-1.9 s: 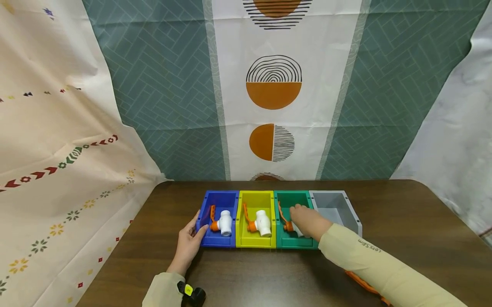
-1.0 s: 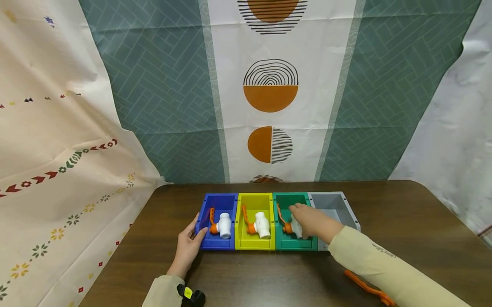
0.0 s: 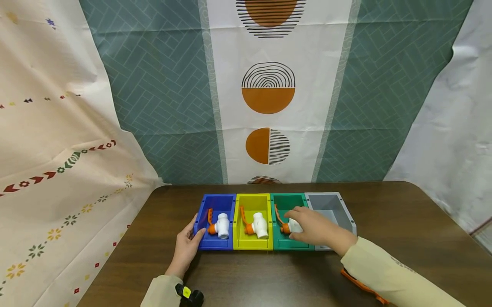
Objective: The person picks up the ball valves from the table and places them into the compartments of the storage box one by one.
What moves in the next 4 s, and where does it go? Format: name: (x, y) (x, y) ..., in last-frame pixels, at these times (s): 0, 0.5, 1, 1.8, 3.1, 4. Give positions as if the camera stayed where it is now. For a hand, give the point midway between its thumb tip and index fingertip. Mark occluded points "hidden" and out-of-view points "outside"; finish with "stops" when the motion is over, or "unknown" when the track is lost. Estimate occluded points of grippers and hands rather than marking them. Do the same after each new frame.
right hand: (285, 228) (290, 232) (300, 238) (310, 245) (328, 256) (347, 269)

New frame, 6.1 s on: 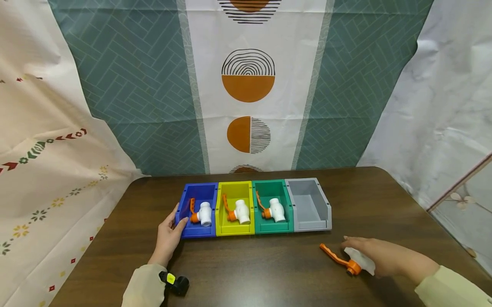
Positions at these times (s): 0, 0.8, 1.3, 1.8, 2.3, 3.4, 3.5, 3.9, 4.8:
white ball valve with orange handle: (357, 262) (365, 267) (366, 268) (367, 270) (367, 271) (350, 249) (347, 248) (338, 243) (327, 223)
right hand: (360, 261) (369, 266) (371, 268) (371, 271) (370, 274) (352, 253) (349, 251) (339, 246) (329, 225)

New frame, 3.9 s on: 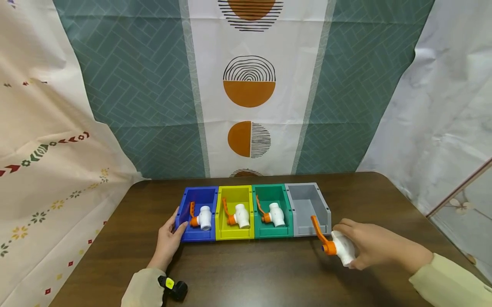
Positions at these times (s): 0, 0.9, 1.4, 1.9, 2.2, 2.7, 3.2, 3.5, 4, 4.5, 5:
white ball valve with orange handle: (337, 247) (327, 228) (320, 219) (317, 216) (315, 215) (311, 212) (309, 211) stops
right hand: (338, 250) (328, 229) (322, 222) (319, 218) (317, 216) (313, 214) (310, 213) stops

